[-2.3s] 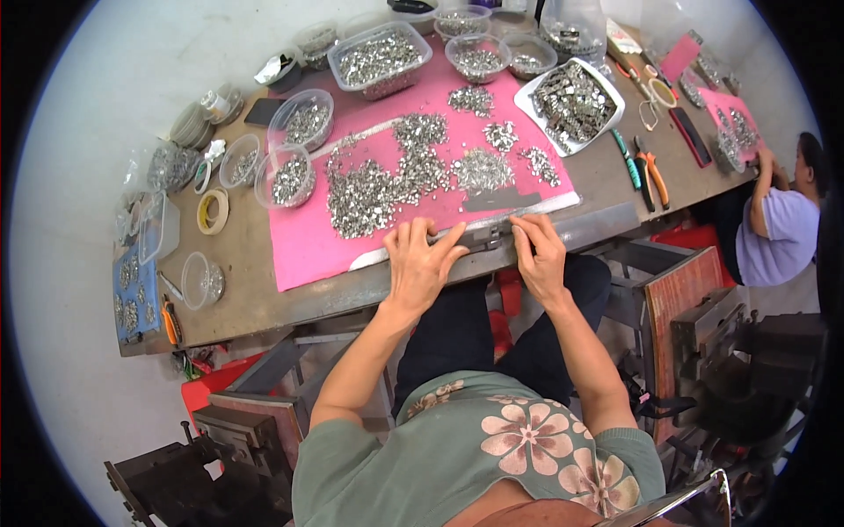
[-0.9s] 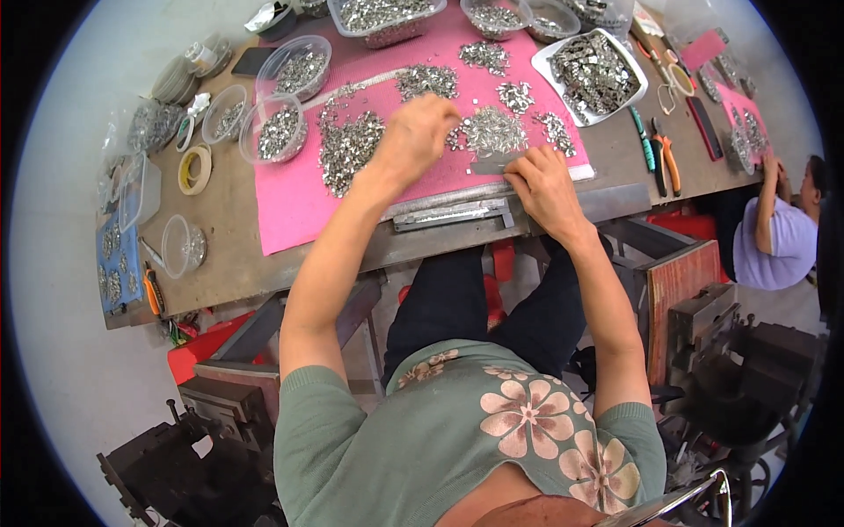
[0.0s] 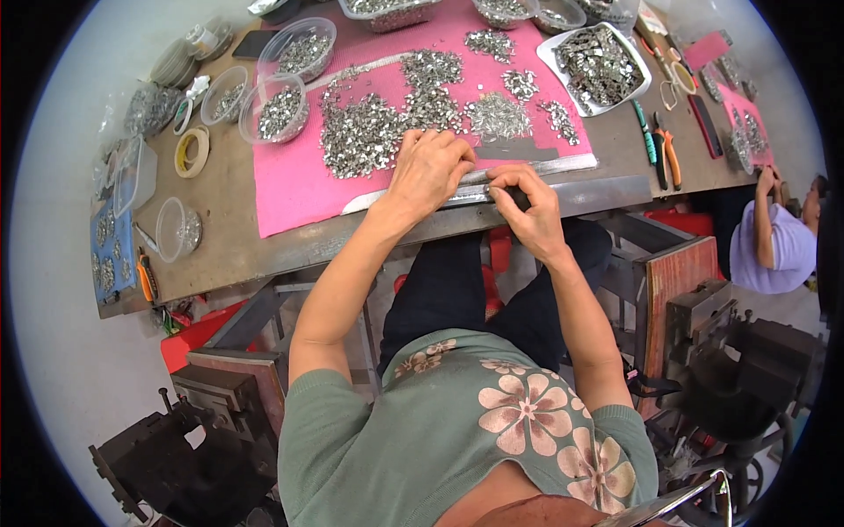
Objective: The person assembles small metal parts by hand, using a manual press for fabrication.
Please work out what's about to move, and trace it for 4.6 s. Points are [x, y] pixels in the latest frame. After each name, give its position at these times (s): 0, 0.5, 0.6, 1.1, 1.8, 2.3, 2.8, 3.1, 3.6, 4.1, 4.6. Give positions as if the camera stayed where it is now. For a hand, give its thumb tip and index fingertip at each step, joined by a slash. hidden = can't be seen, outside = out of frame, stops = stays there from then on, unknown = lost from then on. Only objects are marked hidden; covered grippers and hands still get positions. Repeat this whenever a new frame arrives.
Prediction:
left hand: [469, 165]/[467, 160] [447, 159]/[445, 155] [445, 160]/[448, 152] [448, 167]/[447, 161] [449, 164]/[444, 158] [475, 192]/[474, 185] [476, 195]/[476, 187] [475, 199]/[475, 189] [460, 149]/[457, 147] [450, 96]/[449, 84] [455, 203]/[449, 183]
right hand: [494, 192]/[495, 184] [492, 193]/[495, 187] [493, 194]/[496, 188] [476, 159]/[477, 152] [474, 154]/[475, 146] [493, 165]/[495, 161] [497, 157]/[500, 158] [505, 171]/[505, 167] [482, 195]/[483, 189] [478, 207]/[477, 195] [522, 68]/[516, 63]

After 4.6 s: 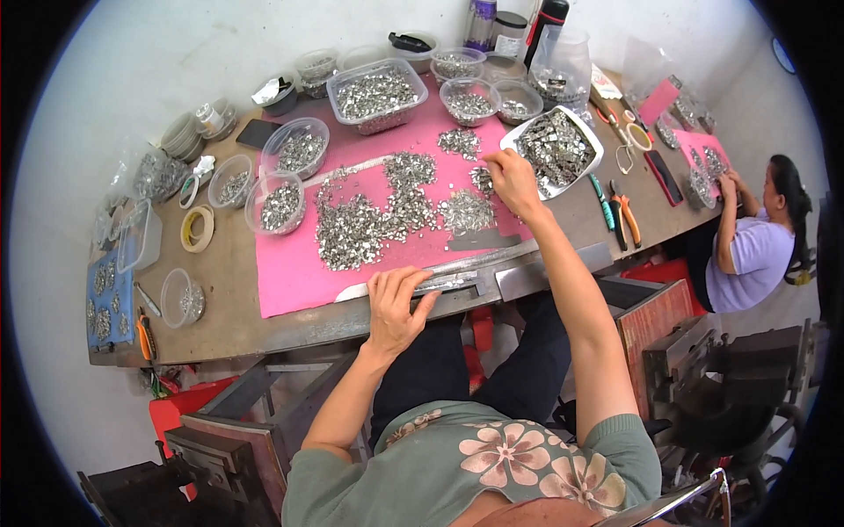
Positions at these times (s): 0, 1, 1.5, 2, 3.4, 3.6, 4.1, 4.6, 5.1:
left hand: [433, 292]/[427, 274] [424, 286]/[422, 274] [331, 216]/[336, 199] [347, 198]/[348, 194] [382, 260]/[382, 253] [382, 261]/[383, 254] [376, 264]/[372, 259] [393, 259]/[389, 255] [395, 262]/[392, 259]
right hand: [488, 163]/[483, 158] [490, 254]/[495, 251] [491, 258]/[494, 252] [495, 259]/[498, 255] [461, 270]/[460, 264] [412, 254]/[418, 249] [412, 258]/[421, 253] [423, 275]/[424, 273] [416, 288]/[416, 284]

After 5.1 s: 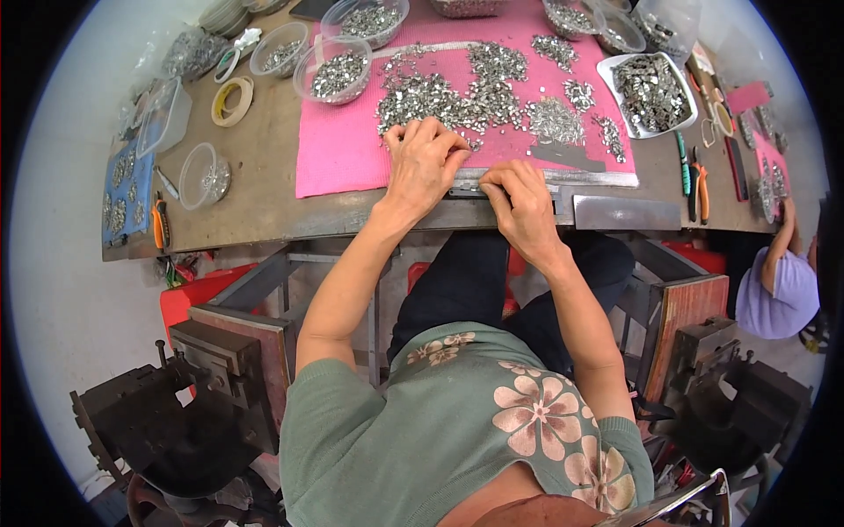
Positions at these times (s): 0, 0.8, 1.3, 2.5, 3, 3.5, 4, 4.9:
left hand: [465, 154]/[461, 150] [463, 155]/[462, 150] [469, 185]/[469, 178] [467, 144]/[467, 137] [462, 159]/[461, 154] [462, 157]/[459, 151] [487, 187]/[484, 179] [475, 171]/[475, 161]
right hand: [485, 187]/[486, 182] [479, 143]/[481, 136] [507, 147]/[507, 141] [497, 186]/[499, 180] [497, 192]/[496, 187] [490, 144]/[488, 138] [506, 190]/[510, 183] [500, 147]/[501, 142]

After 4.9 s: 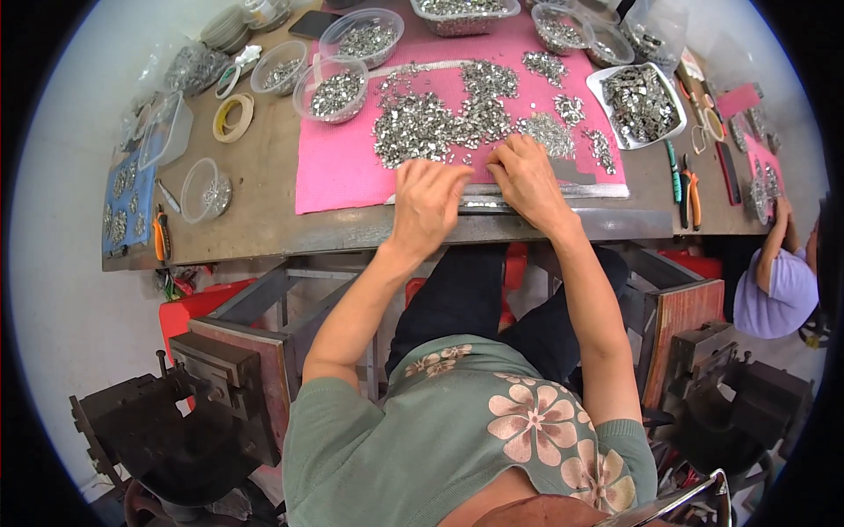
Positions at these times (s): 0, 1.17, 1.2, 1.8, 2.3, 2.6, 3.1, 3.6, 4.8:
left hand: [468, 187]/[468, 177] [460, 167]/[464, 163] [460, 167]/[464, 163] [457, 166]/[459, 163] [458, 170]/[456, 168] [489, 199]/[488, 194] [493, 206]/[493, 200] [492, 202]/[493, 194] [467, 159]/[465, 155]
right hand: [492, 163]/[493, 158] [512, 200]/[516, 196] [510, 203]/[515, 199] [506, 205]/[511, 201] [509, 205]/[512, 202] [500, 170]/[499, 161] [493, 168]/[494, 165] [497, 168]/[502, 165] [541, 204]/[536, 192]

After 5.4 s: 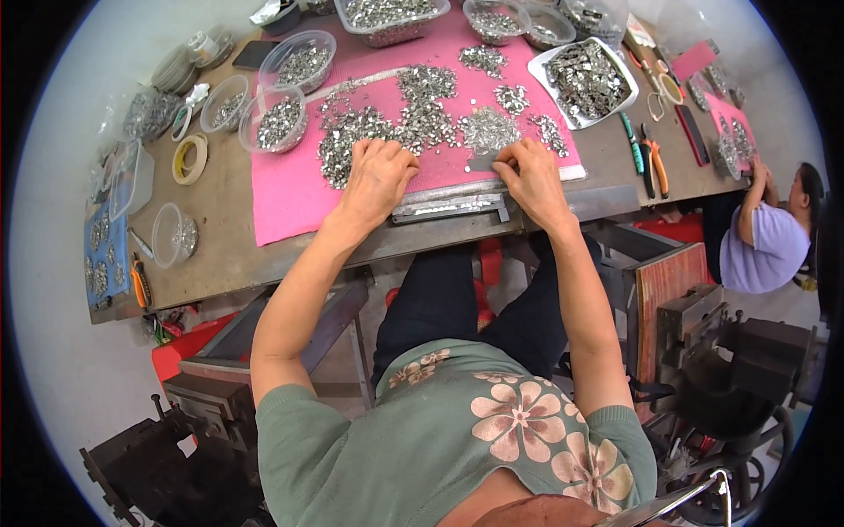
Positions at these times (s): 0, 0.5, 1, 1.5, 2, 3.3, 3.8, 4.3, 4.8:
left hand: [412, 170]/[412, 167] [439, 197]/[437, 193] [451, 206]/[450, 200] [451, 209]/[450, 203] [467, 154]/[466, 149] [457, 202]/[454, 195] [459, 206]/[457, 197] [463, 212]/[464, 203] [461, 213]/[462, 198]
right hand: [501, 160]/[504, 157] [501, 168]/[495, 161] [492, 165]/[491, 158] [503, 167]/[503, 161] [499, 171]/[500, 165] [482, 147]/[483, 145] [489, 196]/[492, 193] [487, 201]/[489, 197] [489, 206]/[488, 199]

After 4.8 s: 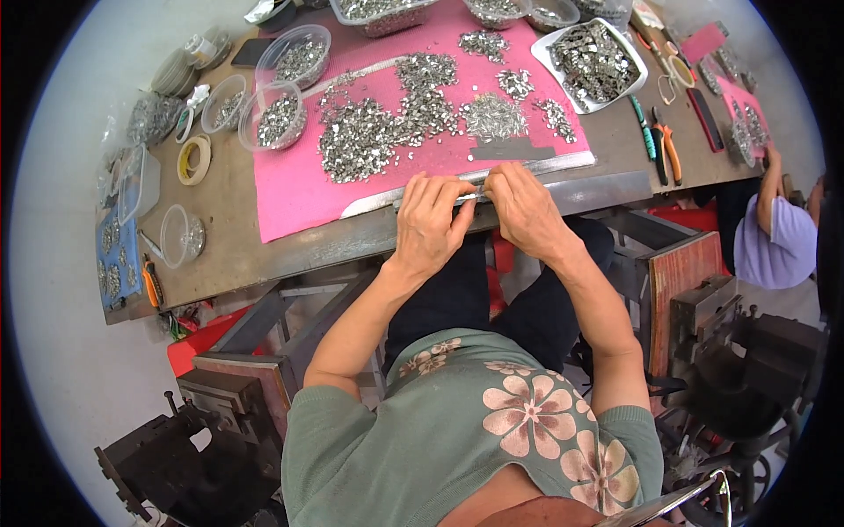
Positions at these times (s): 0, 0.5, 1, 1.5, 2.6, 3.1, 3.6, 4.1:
long gray metal jig: [460, 199] [459, 200] [458, 196] [457, 200] [458, 201] [459, 202] [466, 201] [693, 284]
left hand: [466, 203]/[467, 188] [465, 208]/[464, 194] [467, 208]/[464, 197] [469, 206]/[465, 198] [471, 204]/[464, 191] [471, 202]/[466, 190] [428, 216]/[414, 192] [662, 243]/[675, 218]
right hand: [495, 195]/[494, 188] [490, 204]/[491, 193] [492, 207]/[491, 195] [509, 147]/[507, 140] [488, 191]/[490, 188] [490, 203]/[486, 192] [518, 214]/[516, 174] [669, 326]/[689, 316]

